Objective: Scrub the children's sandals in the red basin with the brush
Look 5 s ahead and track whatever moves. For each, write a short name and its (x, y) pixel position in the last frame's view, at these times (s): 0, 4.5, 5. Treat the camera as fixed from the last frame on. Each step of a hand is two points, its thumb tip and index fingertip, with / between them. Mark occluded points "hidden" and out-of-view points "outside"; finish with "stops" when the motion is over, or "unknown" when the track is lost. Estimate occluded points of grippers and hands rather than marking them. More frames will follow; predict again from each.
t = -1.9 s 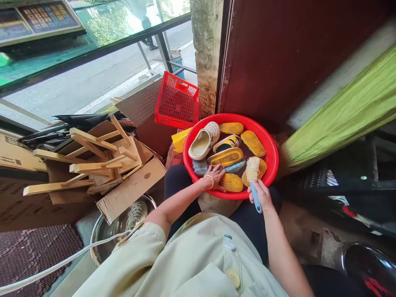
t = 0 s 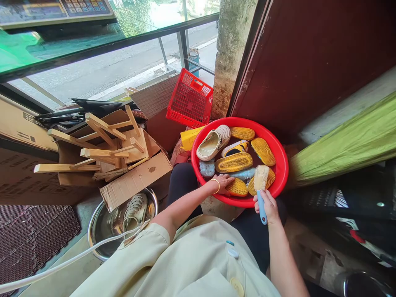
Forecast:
scrub brush with blue handle: (260, 191) (244, 153) (256, 156)
yellow clog with green cartoon: (236, 186) (233, 157) (236, 154)
left hand: (230, 196)/(235, 180) (233, 151)/(240, 160) (228, 150)/(240, 155)
right hand: (261, 191)/(258, 194) (244, 165)/(244, 156) unknown

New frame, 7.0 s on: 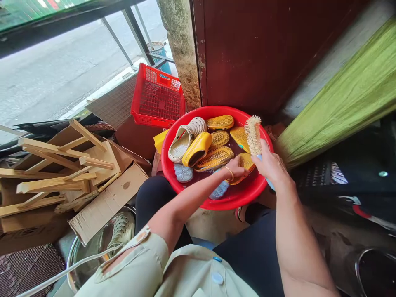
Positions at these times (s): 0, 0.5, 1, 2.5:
scrub brush with blue handle: (256, 145) (219, 151) (229, 134) (250, 165)
yellow clog with green cartoon: (243, 166) (203, 162) (207, 151) (184, 129)
left hand: (249, 175)/(242, 158) (210, 151)/(218, 152) (201, 152)/(211, 154) (182, 135)/(179, 120)
right hand: (253, 157)/(261, 141) (222, 167)/(222, 150) (231, 154)/(231, 140) (246, 166)/(246, 160)

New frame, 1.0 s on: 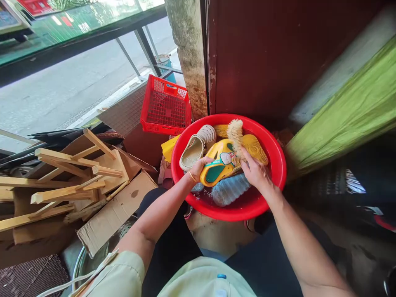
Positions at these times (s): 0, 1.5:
scrub brush with blue handle: (239, 144) (261, 175)
yellow clog with green cartoon: (220, 163) (196, 141)
left hand: (212, 162)/(221, 164) (192, 146)/(189, 132)
right hand: (242, 164)/(241, 150) (257, 176)/(255, 170)

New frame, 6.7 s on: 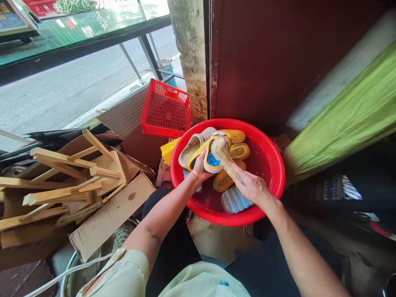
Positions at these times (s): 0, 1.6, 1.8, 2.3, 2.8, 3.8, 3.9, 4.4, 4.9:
scrub brush with blue handle: (228, 165) (234, 160) (259, 154) (256, 151) (263, 156) (274, 150) (279, 147) (239, 162) (249, 163)
yellow sandal with blue insole: (217, 153) (218, 159) (224, 160) (226, 158) (203, 146) (207, 164) stops
yellow sandal with blue insole: (239, 151) (239, 151) (239, 151) (239, 151) (239, 151) (251, 147) (252, 141) (231, 180) (231, 166)
left hand: (208, 148)/(218, 150) (216, 161)/(222, 161) (218, 165)/(220, 155) (216, 171)/(219, 158) (192, 148)/(193, 139) (249, 157)/(247, 143) (252, 154)/(248, 134) (235, 177)/(232, 172) (234, 194)/(231, 169)
right hand: (236, 181)/(230, 164) (241, 177)/(238, 164) (254, 168)/(258, 155) (253, 167)/(256, 153) (252, 164)/(257, 161) (267, 163)/(274, 149) (270, 161)/(280, 147) (244, 180)/(241, 165) (250, 172)/(251, 162)

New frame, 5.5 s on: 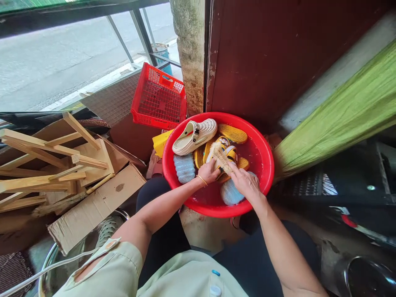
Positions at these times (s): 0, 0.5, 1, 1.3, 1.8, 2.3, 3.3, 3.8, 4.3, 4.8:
scrub brush with blue handle: (226, 165) (226, 188) (226, 185) (232, 183) (226, 191) (230, 189) (233, 163) (242, 169) (248, 169) (251, 163)
yellow sandal with blue insole: (224, 153) (218, 151) (218, 151) (217, 152) (214, 152) (216, 153) (212, 150) (215, 147) stops
light blue slipper: (233, 192) (233, 192) (233, 192) (233, 192) (233, 192) (233, 192) (233, 192) (233, 192) (233, 192) (240, 183)
left hand: (220, 170)/(218, 163) (217, 158)/(216, 158) (216, 157)/(216, 155) (222, 166)/(221, 162) (222, 163)/(219, 154) (220, 160)/(221, 156) (223, 173)/(223, 161) (226, 182)/(227, 162) (227, 188)/(232, 177) (233, 203)/(235, 177)
right hand: (232, 173)/(229, 161) (232, 197)/(226, 181) (224, 184)/(221, 175) (228, 169)/(225, 170) (220, 182)/(217, 181) (224, 183)/(221, 177) (231, 173)/(229, 162) (240, 175)/(239, 164) (246, 170)/(247, 160) (247, 168)/(248, 157)

